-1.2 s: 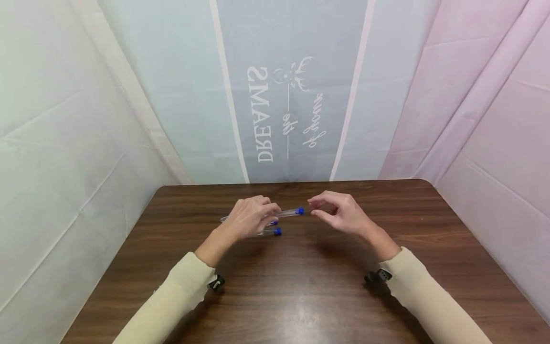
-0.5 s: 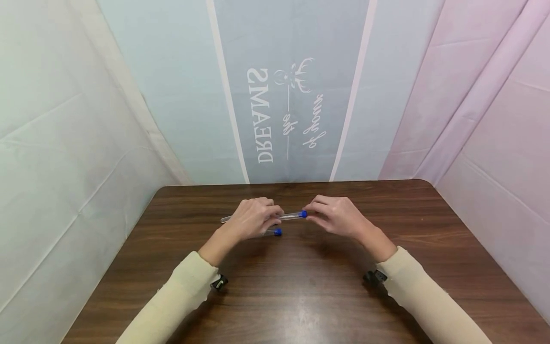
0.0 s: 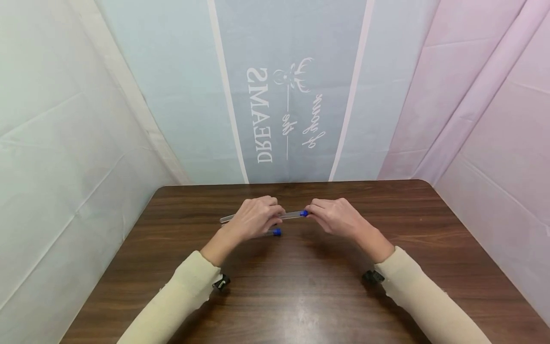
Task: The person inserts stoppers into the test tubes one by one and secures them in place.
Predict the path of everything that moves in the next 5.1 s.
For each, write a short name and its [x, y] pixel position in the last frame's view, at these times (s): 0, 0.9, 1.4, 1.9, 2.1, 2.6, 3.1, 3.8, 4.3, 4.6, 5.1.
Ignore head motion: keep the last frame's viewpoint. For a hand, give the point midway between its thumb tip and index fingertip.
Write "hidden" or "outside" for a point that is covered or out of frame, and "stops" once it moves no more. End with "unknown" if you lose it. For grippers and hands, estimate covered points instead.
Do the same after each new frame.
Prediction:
clear test tube with blue stopper: [286, 216] [287, 215] [287, 219] [289, 218] [288, 215] [287, 213] [286, 215] [286, 218] [277, 213] [267, 208] [247, 205]
left hand: [287, 220] [288, 218] [287, 220] [290, 221] [286, 217] [283, 217] [281, 217] [283, 221] [274, 216] [264, 211] [243, 210]
right hand: [310, 215] [312, 217] [311, 221] [313, 220] [315, 219] [315, 216] [312, 217] [311, 219] [313, 215] [321, 212] [338, 209]

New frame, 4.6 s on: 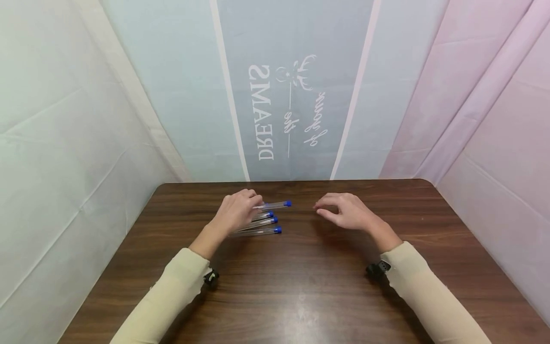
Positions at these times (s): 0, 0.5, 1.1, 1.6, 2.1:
clear test tube with blue stopper: [267, 206] [247, 202] [241, 199] [240, 203] [238, 207]
left hand: [264, 210] [243, 207] [239, 203] [238, 207] [237, 209]
right hand: [321, 212] [338, 209] stops

